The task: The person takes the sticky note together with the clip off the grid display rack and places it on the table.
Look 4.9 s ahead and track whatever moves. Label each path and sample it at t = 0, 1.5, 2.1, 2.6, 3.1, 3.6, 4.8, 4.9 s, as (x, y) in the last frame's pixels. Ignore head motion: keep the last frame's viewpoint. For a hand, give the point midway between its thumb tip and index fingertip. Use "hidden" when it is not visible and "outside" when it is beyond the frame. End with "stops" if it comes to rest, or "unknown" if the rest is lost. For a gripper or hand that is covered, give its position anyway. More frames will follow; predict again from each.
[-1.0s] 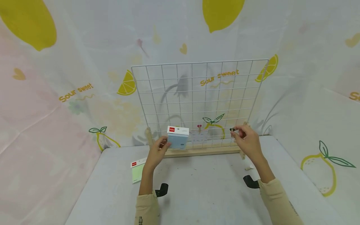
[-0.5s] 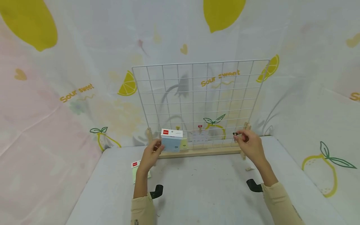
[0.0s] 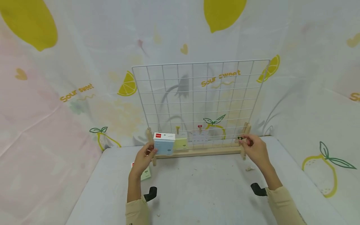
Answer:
blue sticky note pack: (164, 144) (148, 152) (143, 155) (137, 159) (134, 163) (132, 166) (129, 171) (130, 171)
wooden clip with black decoration: (240, 139) (246, 149) (248, 152) (249, 155) (250, 158) (252, 160) (254, 164) (254, 164)
left hand: (154, 148) (138, 156) (132, 160) (126, 164) (122, 169) (120, 171) (118, 176) (118, 177)
right hand: (238, 140) (245, 150) (247, 152) (248, 155) (249, 158) (251, 159) (254, 164) (254, 164)

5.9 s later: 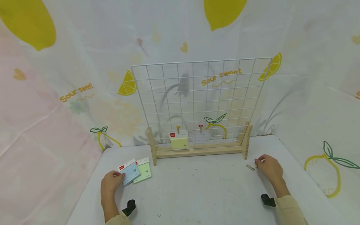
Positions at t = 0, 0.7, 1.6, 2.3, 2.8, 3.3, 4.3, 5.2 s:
left hand: (118, 176) (125, 169) (150, 160) (165, 152) (167, 152) (171, 150) (178, 147) (184, 143)
right hand: (256, 162) (250, 155) (241, 150) (232, 145) (229, 143) (223, 141) (216, 138) (209, 134)

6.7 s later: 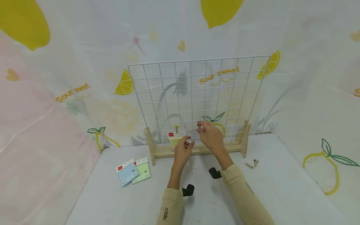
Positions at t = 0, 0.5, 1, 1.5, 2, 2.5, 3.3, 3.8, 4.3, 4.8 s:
pale patterned sticky note: (196, 136) (196, 136) (196, 136) (196, 137) (196, 137) (196, 137) (197, 138) (197, 139) (196, 141) (192, 143)
wooden clip with pink decoration: (199, 127) (199, 127) (199, 127) (200, 127) (200, 128) (200, 128) (201, 128) (203, 128) (206, 130) (210, 130)
left hand: (190, 140) (190, 141) (191, 141) (191, 143) (191, 143) (191, 142) (191, 143) (190, 144) (187, 145) (182, 147)
right hand: (195, 126) (196, 126) (196, 126) (196, 127) (197, 127) (196, 126) (198, 126) (199, 126) (203, 127) (207, 130)

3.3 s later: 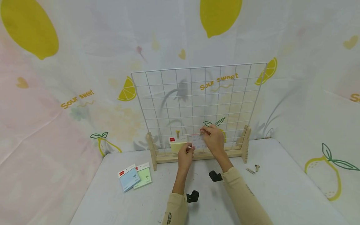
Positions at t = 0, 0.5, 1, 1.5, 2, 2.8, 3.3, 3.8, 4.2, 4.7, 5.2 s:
pale patterned sticky note: (197, 142) (197, 143) (197, 145) (193, 146) (188, 147) (180, 151) (175, 154) (169, 155) (167, 156) (163, 157) (156, 158)
wooden clip with pink decoration: (202, 132) (203, 133) (206, 134) (210, 134) (211, 137) (213, 141) (216, 145) (219, 147) (221, 148) (223, 151) (225, 152)
left hand: (192, 147) (191, 148) (188, 149) (183, 151) (178, 152) (170, 156) (165, 158) (159, 160) (157, 161) (152, 162) (146, 164)
right hand: (198, 130) (200, 131) (203, 131) (207, 134) (209, 137) (210, 141) (214, 145) (216, 147) (218, 149) (220, 151) (223, 153)

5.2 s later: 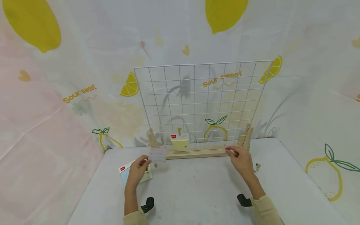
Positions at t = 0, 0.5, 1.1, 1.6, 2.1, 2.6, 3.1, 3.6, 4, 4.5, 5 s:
pale patterned sticky note: (157, 155) (150, 156) (141, 158) (135, 159) (131, 160) (130, 162) (129, 164) (128, 165) (127, 167) stops
wooden clip with pink decoration: (227, 150) (231, 153) (235, 155) (239, 157) (245, 159) (250, 161) (253, 161) (255, 163) (257, 164) (257, 164) (254, 162)
left hand: (147, 161) (140, 162) (130, 164) (123, 167) (119, 169) (117, 171) (117, 172) (116, 175) (117, 178) (117, 181) (120, 174)
right hand: (224, 151) (229, 153) (233, 156) (237, 157) (243, 159) (249, 160) (253, 161) (255, 163) (257, 165) (258, 165) (256, 161)

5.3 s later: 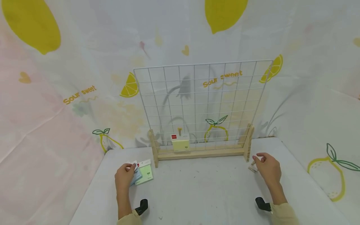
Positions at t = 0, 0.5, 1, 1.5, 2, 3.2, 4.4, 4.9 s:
left hand: (129, 166) (140, 161) (149, 156) (153, 154) (158, 152) (165, 149) (167, 148) (169, 147)
right hand: (254, 157) (246, 153) (242, 149) (234, 145) (224, 144) (204, 141) (184, 137) (180, 135)

